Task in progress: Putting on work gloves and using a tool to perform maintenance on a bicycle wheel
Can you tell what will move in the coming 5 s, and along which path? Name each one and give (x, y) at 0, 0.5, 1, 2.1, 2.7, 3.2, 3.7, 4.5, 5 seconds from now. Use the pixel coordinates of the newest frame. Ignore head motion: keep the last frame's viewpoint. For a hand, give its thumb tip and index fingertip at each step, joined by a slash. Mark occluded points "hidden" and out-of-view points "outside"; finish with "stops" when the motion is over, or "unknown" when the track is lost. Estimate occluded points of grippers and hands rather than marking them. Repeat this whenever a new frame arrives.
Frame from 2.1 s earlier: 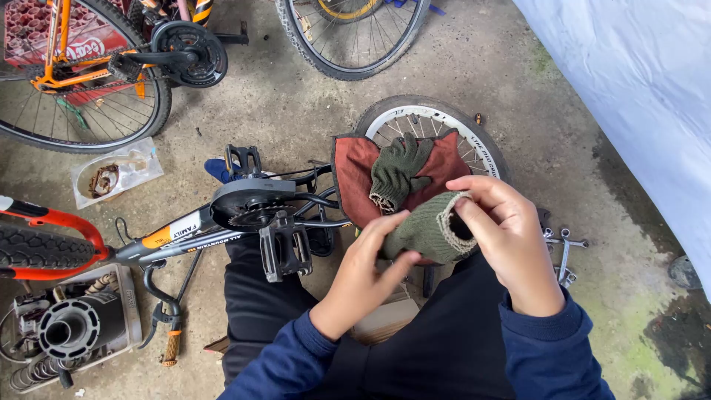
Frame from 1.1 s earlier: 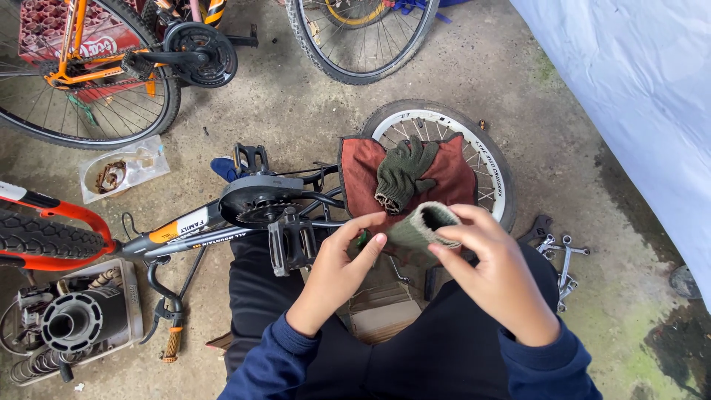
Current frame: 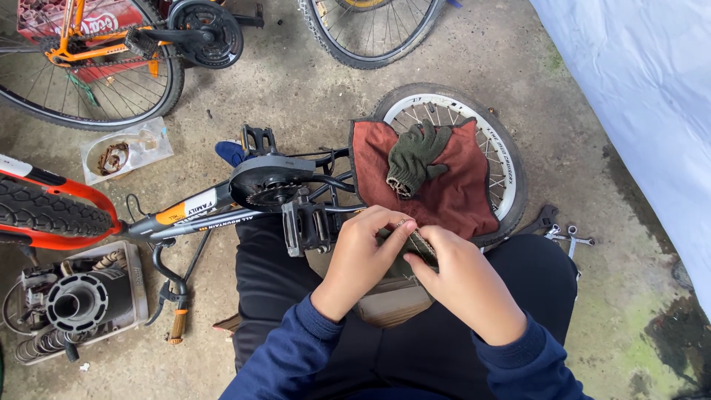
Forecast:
green knit work glove: (409, 247) (411, 214) (387, 217) (427, 217) (429, 220) (426, 207) (422, 207) (435, 216) (459, 155)
left hand: (412, 226)/(412, 228) (417, 246)/(407, 208) (400, 238)/(405, 225) (413, 255)/(415, 253) (407, 252)/(410, 247) (401, 250)/(406, 247) (423, 250)/(421, 221) (434, 277)/(441, 270) (429, 214)/(424, 183)
right hand: (407, 258)/(412, 240) (420, 223)/(417, 223) (405, 249)/(394, 220) (441, 223)/(439, 221) (438, 214)/(439, 216) (434, 226)/(436, 203) (434, 202)/(423, 200) (426, 191)/(419, 185) (436, 145)/(434, 134)

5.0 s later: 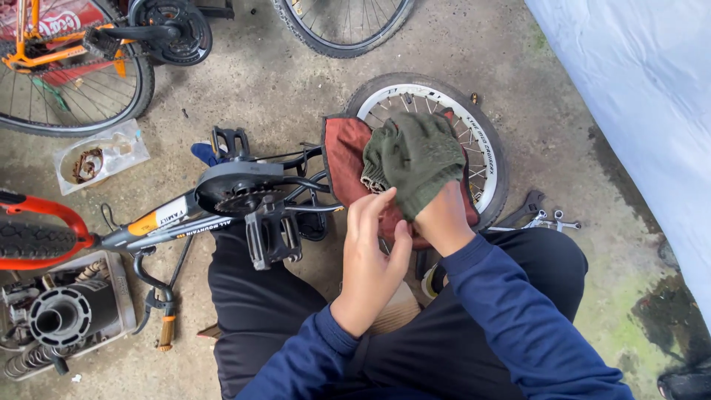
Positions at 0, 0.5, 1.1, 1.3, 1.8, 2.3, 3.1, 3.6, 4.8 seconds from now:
green knit work glove: (424, 161) (400, 154) (437, 145) (431, 146) (447, 149) (425, 150) (427, 156) (432, 163) (439, 171)
left hand: (399, 222)/(391, 191) (401, 189)/(402, 180) (431, 208)/(435, 196) (423, 203)/(423, 176) (428, 210)/(428, 208) (427, 212)/(408, 191) (422, 201)/(432, 196) (430, 227)/(440, 225) (434, 211)/(437, 194)
right hand: (400, 151)/(398, 139) (398, 206)/(401, 197) (421, 110)/(425, 83) (462, 106)/(431, 86) (469, 105)/(444, 88) (398, 128)/(400, 103) (378, 153)/(392, 113) (392, 157)/(405, 116) (410, 145)/(423, 122)

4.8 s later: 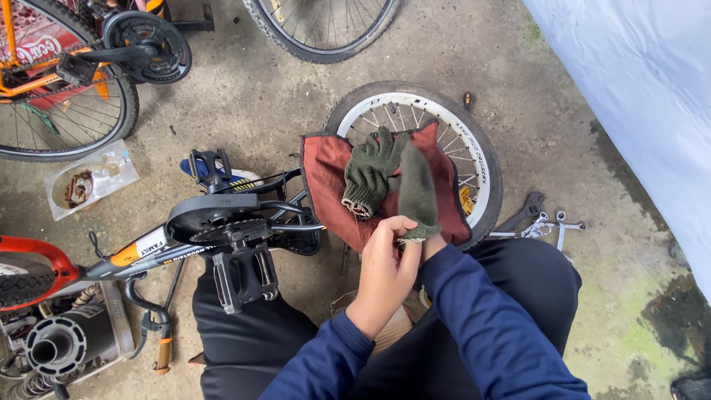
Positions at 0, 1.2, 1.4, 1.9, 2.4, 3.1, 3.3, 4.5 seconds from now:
green knit work glove: (417, 191) (413, 175) (436, 182) (441, 184) (446, 185) (532, 251) (485, 229) (434, 235)
green knit work glove: (370, 170) (370, 170) (370, 170) (370, 170) (370, 170) (375, 165) (376, 168) (352, 238)
left hand: (411, 237)/(413, 220) (446, 241)/(441, 228) (427, 248)/(418, 220) (415, 231)/(423, 225) (431, 246)/(418, 221) (358, 207)/(369, 192) (362, 200)/(378, 181) (359, 222)/(362, 194)
right hand: (388, 161)/(399, 137) (363, 170)/(394, 125) (436, 143)/(427, 127) (476, 146)/(441, 121) (490, 133)/(442, 110) (477, 218)/(498, 204) (443, 204)/(445, 166) (387, 193)/(386, 171)

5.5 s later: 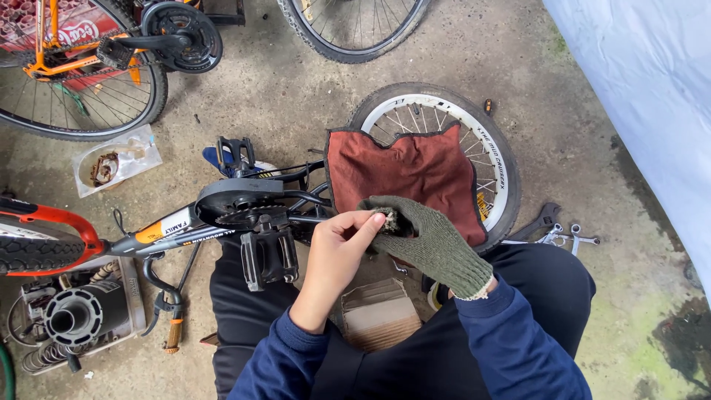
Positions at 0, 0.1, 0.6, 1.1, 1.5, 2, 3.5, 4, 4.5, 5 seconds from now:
green knit work glove: (433, 242) (436, 244) (431, 245) (427, 245) (420, 258) (431, 248) (407, 254) (402, 265) (396, 266) (395, 270)
green knit work glove: (387, 224) (383, 227) (378, 224) (374, 226) (366, 222) (375, 223) (335, 189) (354, 194) (319, 182) (324, 189)
left hand: (382, 218)/(382, 224) (376, 222)/(376, 224) (371, 224)/(372, 228) (371, 232)/(361, 214) (372, 249)/(372, 230) (383, 252)/(380, 232) (338, 196)/(333, 192) (353, 202)/(351, 197) (331, 202)/(329, 193) (324, 186)/(325, 173)
right hand: (375, 236)/(371, 199) (375, 236)/(371, 202) (371, 241)/(367, 204) (380, 226)/(369, 203) (377, 232)/(370, 221) (393, 215)/(392, 211) (367, 228)/(366, 211) (367, 241)/(364, 228) stops

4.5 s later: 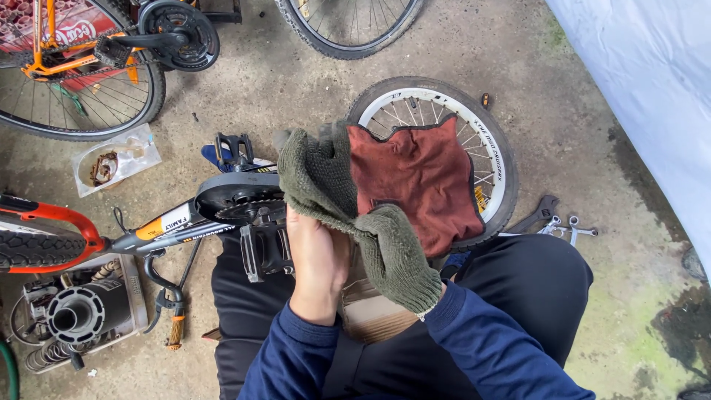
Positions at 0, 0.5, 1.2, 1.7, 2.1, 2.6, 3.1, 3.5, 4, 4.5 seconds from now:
green knit work glove: (396, 256) (394, 259) (396, 257) (401, 253) (395, 256) (400, 252) (429, 222) (425, 227) (406, 256) (406, 252)
green knit work glove: (318, 173) (323, 180) (321, 164) (328, 169) (300, 159) (334, 141) (356, 170) (351, 173) (340, 175) (347, 178)
left hand: (331, 195)/(329, 186) (323, 178)/(325, 166) (318, 147)/(326, 116) (334, 150)/(356, 123) (294, 167)/(326, 133) (357, 115)/(363, 83) (385, 211)/(369, 220) (369, 216)/(363, 221) (383, 147)/(360, 113) (351, 141)/(355, 116)
right hand: (370, 229)/(365, 217) (368, 232)/(364, 219) (367, 230)/(365, 214) (365, 230)/(366, 212) (369, 227)/(366, 213) (364, 226)/(365, 216) (379, 198)/(395, 165) (375, 206)/(383, 193) (351, 242)/(356, 232) (361, 224)/(365, 206)

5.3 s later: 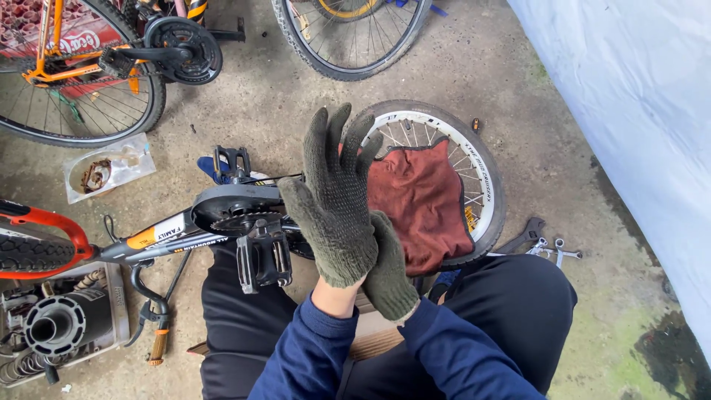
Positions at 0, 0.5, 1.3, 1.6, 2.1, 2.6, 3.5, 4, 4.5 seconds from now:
green knit work glove: (389, 272) (378, 278) (401, 242) (401, 257) (395, 262) (404, 254) (423, 251) (387, 274) (405, 272)
green knit work glove: (337, 200) (327, 192) (355, 189) (362, 200) (347, 203) (357, 207) (374, 217) (371, 202) (339, 196)
left hand: (286, 180)/(320, 110) (326, 153)/(325, 103) (411, 178)/(396, 137) (423, 205)/(403, 163) (394, 215)/(387, 172) (396, 221)/(404, 188) (404, 238)/(418, 211) (431, 219)/(420, 168) (396, 172)/(360, 136)
right hand: (368, 229)/(360, 226) (336, 251)/(331, 239) (354, 238)/(355, 209) (372, 231)/(365, 225) (334, 255)/(337, 221) (360, 233)/(355, 222) (383, 219)/(383, 196) (343, 255)/(346, 226) (360, 249)/(361, 226)

